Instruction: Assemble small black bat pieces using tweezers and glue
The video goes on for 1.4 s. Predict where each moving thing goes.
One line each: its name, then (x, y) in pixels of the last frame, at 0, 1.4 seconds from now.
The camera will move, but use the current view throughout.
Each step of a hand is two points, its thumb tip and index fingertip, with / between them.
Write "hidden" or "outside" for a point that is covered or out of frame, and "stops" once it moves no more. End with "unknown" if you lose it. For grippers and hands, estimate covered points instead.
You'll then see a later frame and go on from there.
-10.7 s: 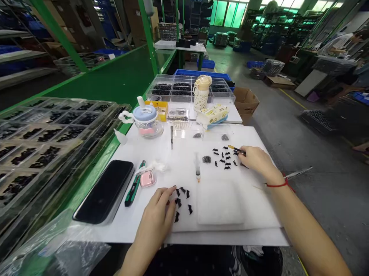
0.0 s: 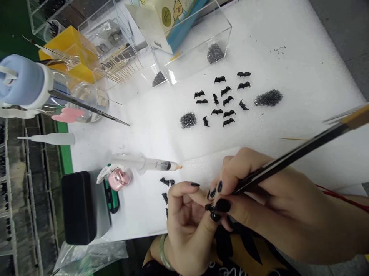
black tweezers with yellow taped end: (297, 155) (291, 142)

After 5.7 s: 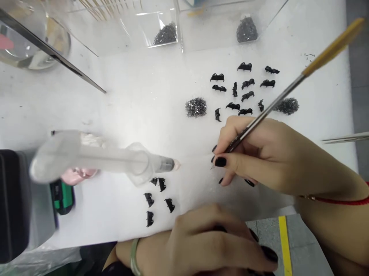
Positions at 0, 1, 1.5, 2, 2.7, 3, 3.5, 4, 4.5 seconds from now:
left hand: (259, 263)/(271, 260) (214, 223)/(219, 200) (211, 220)/(210, 207) (211, 217)/(211, 210) (213, 221)/(218, 218) (214, 223)/(216, 217) (212, 220)/(214, 215) (212, 220)/(216, 215) (213, 221)/(217, 217)
right hand: (220, 159)/(223, 160) (246, 170)/(254, 182) (235, 200)/(260, 221) unknown

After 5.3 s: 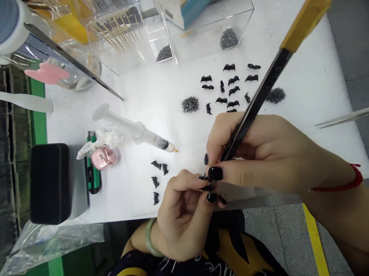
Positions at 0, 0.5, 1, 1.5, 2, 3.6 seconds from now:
black tweezers with yellow taped end: (266, 87) (264, 87) (254, 86) (250, 92) (253, 91) (214, 107)
left hand: (206, 196)/(204, 183) (206, 197)/(203, 185) (206, 195)/(203, 185) (206, 194)/(197, 179) (206, 195)/(200, 179) (142, 204)/(145, 196)
right hand: (214, 167)/(218, 166) (212, 169)/(215, 167) (212, 167)/(213, 164) (205, 165)/(210, 157) (207, 166)/(210, 160) (215, 112)/(220, 103)

